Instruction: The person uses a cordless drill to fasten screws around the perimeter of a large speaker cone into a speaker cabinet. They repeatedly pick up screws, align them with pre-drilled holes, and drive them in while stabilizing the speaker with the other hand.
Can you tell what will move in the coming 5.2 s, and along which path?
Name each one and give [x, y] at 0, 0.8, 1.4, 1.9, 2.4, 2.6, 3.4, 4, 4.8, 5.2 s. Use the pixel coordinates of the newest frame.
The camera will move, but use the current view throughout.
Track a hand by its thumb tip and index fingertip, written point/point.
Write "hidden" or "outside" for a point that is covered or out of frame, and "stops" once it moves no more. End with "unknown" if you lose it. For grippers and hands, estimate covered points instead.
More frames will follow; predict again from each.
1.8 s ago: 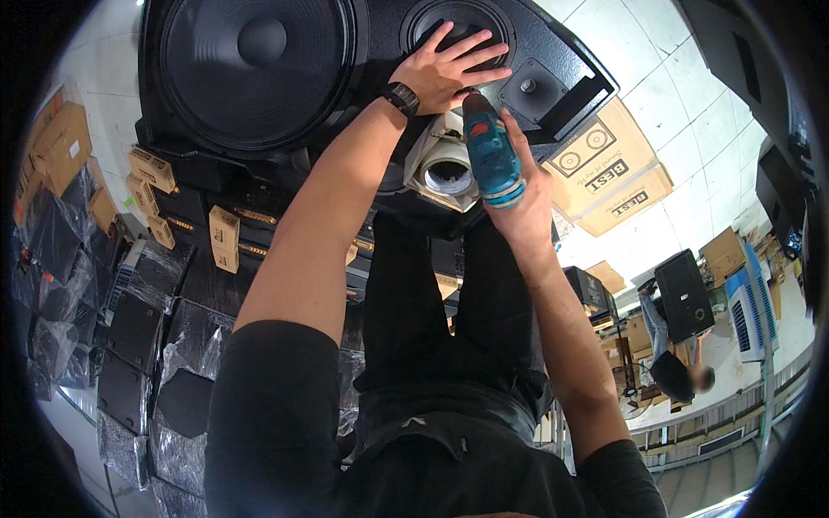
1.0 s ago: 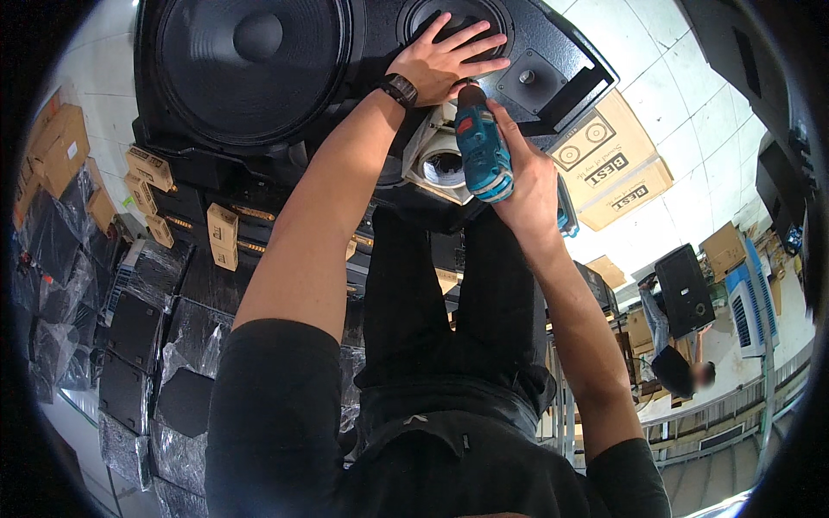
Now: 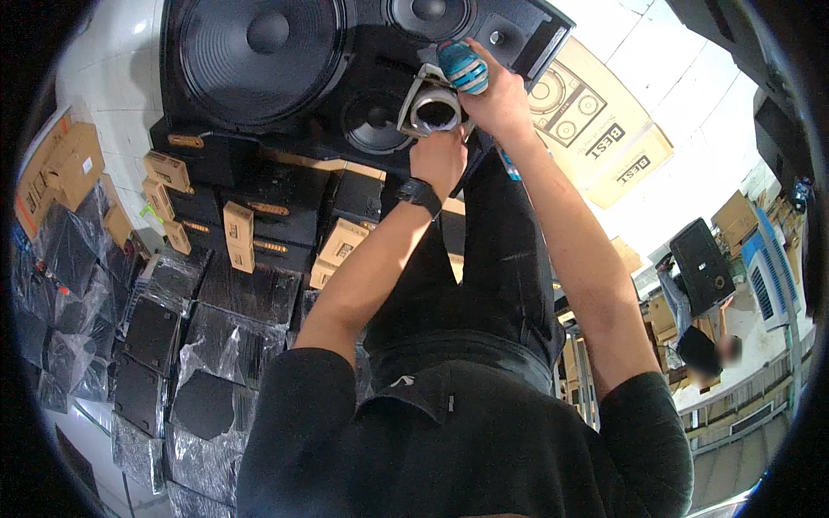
teal cordless drill: [462, 67] [586, 181] [546, 222] [520, 221] [439, 109] [424, 77] [409, 65] [401, 68] stops
small black screw: hidden hidden [407, 105] [405, 123] [396, 45] [396, 34] hidden hidden hidden hidden
left hand: [460, 139]/[456, 138] [463, 124]/[461, 127] [387, 104]/[396, 93] [374, 118]/[386, 104] [380, 47]/[391, 46] [385, 33]/[394, 32] [393, 33]/[399, 30] [395, 33]/[399, 32] [387, 40]/outside [411, 23]/[351, 15]
right hand: [460, 86]/[467, 43] [575, 216]/[596, 162] [513, 239]/[540, 177] [482, 236]/[507, 171] [435, 129]/[434, 61] [423, 97]/[418, 37] [416, 84]/[410, 29] [413, 84]/[397, 29] [407, 79]/[399, 27] [402, 85]/[395, 27]

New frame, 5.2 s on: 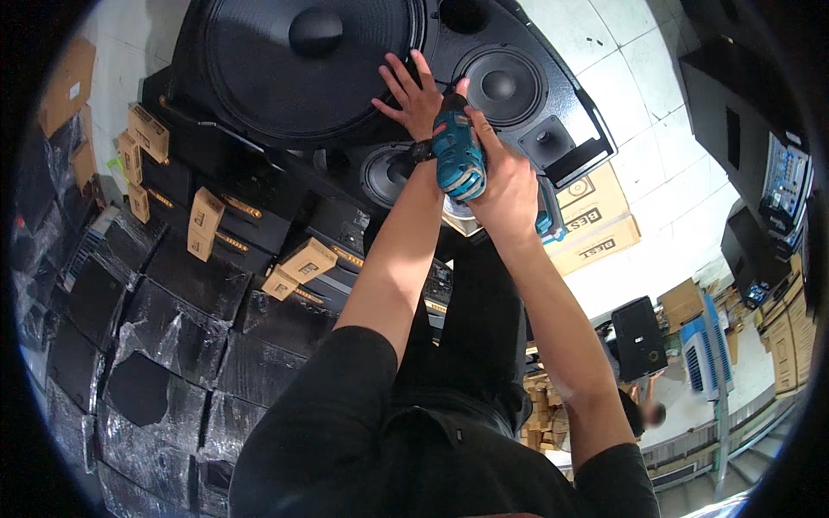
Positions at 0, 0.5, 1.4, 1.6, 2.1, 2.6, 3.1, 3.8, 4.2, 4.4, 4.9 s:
teal cordless drill: [457, 152] [459, 152] [473, 152] [477, 149] [488, 141] [489, 140] [488, 142] [492, 139] [487, 135] [489, 131] [492, 108]
left hand: [465, 83]/[413, 53] [451, 154]/[452, 136] [446, 82]/[493, 52] [447, 80]/[495, 53] [452, 80]/[500, 54] [454, 81]/[501, 54] [455, 80]/[500, 54] [457, 82]/[502, 55] [457, 80]/[501, 54] [454, 82]/[501, 61] [389, 148]/[409, 137]
right hand: [453, 169]/[471, 107] [463, 172]/[471, 107] [471, 171]/[470, 105] [473, 170]/[476, 103] [487, 166]/[487, 98] [480, 162]/[481, 95] [488, 160]/[483, 94] [493, 154]/[480, 97] [488, 151]/[469, 89] [494, 152]/[477, 90] [473, 138]/[492, 91]

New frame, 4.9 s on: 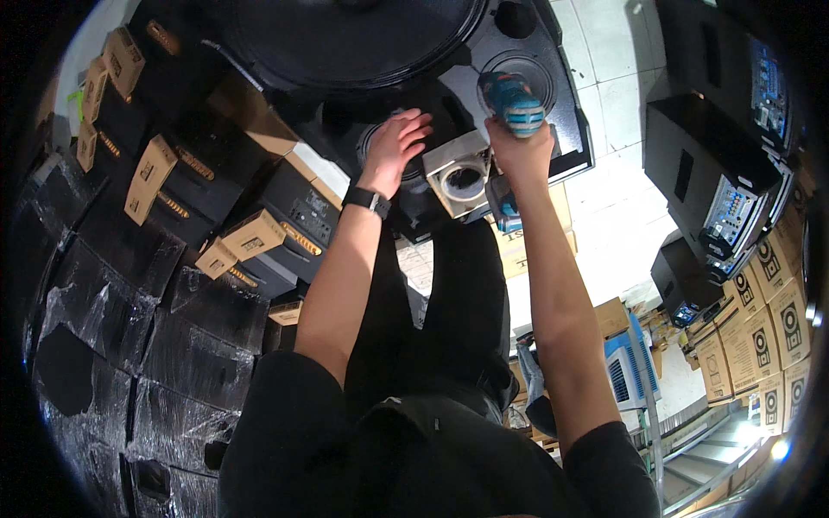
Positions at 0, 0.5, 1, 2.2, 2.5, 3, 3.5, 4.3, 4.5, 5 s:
teal cordless drill: [514, 104] [517, 102] [526, 103] [481, 359] [443, 338] [451, 338] [383, 394] [475, 344] [441, 396] [344, 476]
small black screw: hidden hidden hidden hidden hidden hidden hidden [323, 268] [268, 279] [163, 372]
left hand: [400, 117]/[416, 113] [363, 157]/[361, 152] [364, 177]/[366, 172] [329, 227]/[330, 206] [319, 205]/[318, 182] [390, 166]/[386, 164] [444, 142]/[443, 133] [312, 276]/[320, 259] [253, 294]/[259, 258] [141, 366]/[162, 358]
right hand: [491, 125]/[516, 90] [486, 112]/[500, 113] [484, 113]/[498, 109] [463, 371]/[498, 350] [432, 345]/[444, 333] [438, 348]/[445, 339] [374, 398]/[375, 392] [455, 351]/[480, 335] [401, 398]/[445, 377] [289, 468]/[342, 442]

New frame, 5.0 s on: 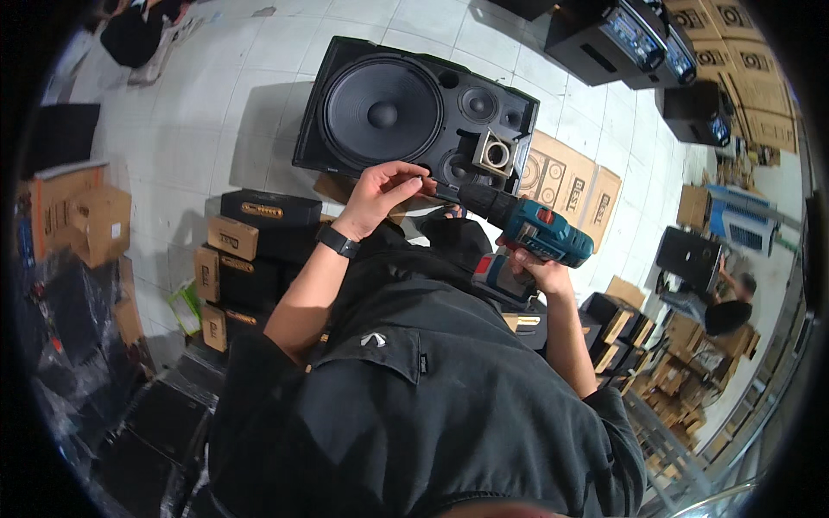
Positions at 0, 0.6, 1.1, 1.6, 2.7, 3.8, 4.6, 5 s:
teal cordless drill: [538, 229] [564, 232] [587, 242] [588, 249] [591, 246] [582, 234] [579, 224] [580, 213]
small black screw: [426, 179] [513, 194] [549, 202] [549, 215] [549, 217] [540, 203] [531, 195] [535, 188]
left hand: [415, 182]/[424, 173] [369, 183]/[375, 192] [433, 144]/[429, 143] [435, 138]/[430, 139] [437, 135]/[436, 140] [351, 177]/[341, 184] [344, 178]/[340, 194] [351, 186]/[349, 193]
right hand: [511, 252]/[519, 207] [538, 240]/[548, 222] [573, 250]/[586, 232] [574, 258]/[585, 244] [580, 256]/[576, 253] [571, 244]/[580, 224] [568, 237]/[572, 223] [569, 230]/[565, 225]

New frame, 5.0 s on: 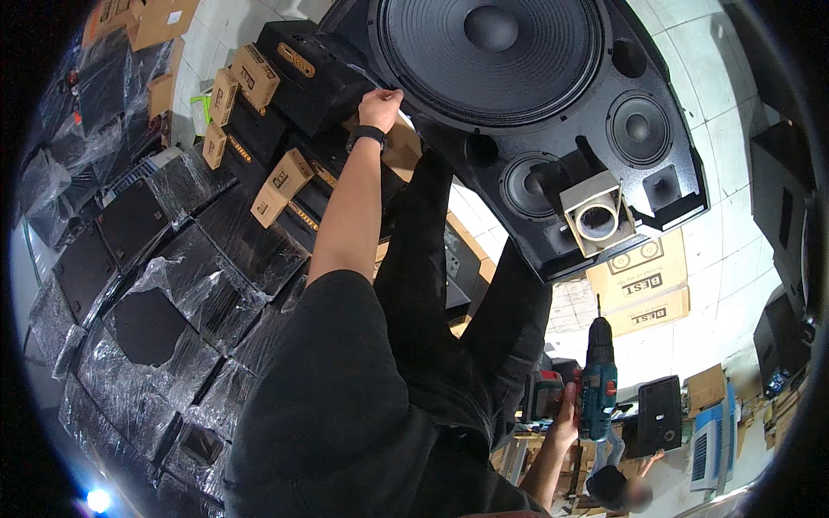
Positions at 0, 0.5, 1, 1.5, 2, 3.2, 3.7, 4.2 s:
teal cordless drill: [597, 385] [587, 386] [595, 379] [584, 374] [574, 377] [574, 374] [567, 369] [550, 360]
small black screw: [598, 298] [587, 295] [592, 292] [580, 285] hidden [575, 292] [570, 286] hidden
left hand: [399, 92]/[394, 98] [394, 92]/[399, 96] [413, 109]/[407, 106] [421, 114]/[410, 109] [430, 119]/[418, 117] [400, 95]/[398, 90] stops
right hand: [568, 387]/[573, 373] [563, 386]/[571, 374] [568, 380]/[565, 373] [556, 377]/[562, 364] [547, 379]/[585, 362] [546, 376]/[555, 364] [539, 372]/[572, 355] [523, 365]/[557, 343]

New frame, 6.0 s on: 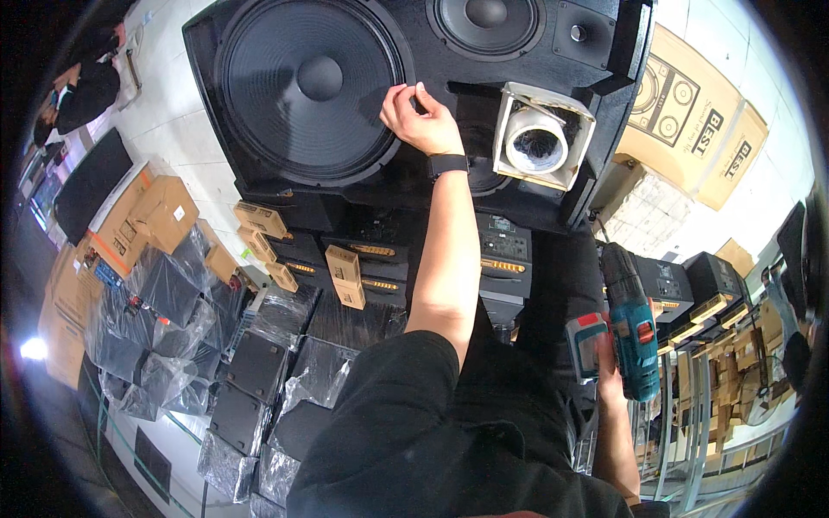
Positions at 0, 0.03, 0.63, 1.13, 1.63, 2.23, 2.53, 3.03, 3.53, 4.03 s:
teal cordless drill: [632, 330] [633, 331] [638, 324] [646, 316] [606, 325] [618, 316] [617, 316] [625, 311] [629, 315] [638, 319]
left hand: [419, 85]/[415, 89] [418, 84]/[415, 89] [424, 91]/[414, 89] [332, 187]/[335, 185] [337, 166]/[342, 167] [332, 160]/[344, 173] [335, 160]/[345, 171] [339, 161]/[347, 170] [418, 111]/[411, 106] [434, 75]/[428, 77]
right hand: [600, 336]/[641, 304] [601, 337]/[642, 305] [605, 335]/[645, 301] [610, 326]/[632, 300] [570, 335]/[577, 312] [584, 327]/[592, 307] [582, 326]/[589, 305] [580, 330]/[624, 288] [584, 333]/[628, 293] [595, 336]/[633, 300]

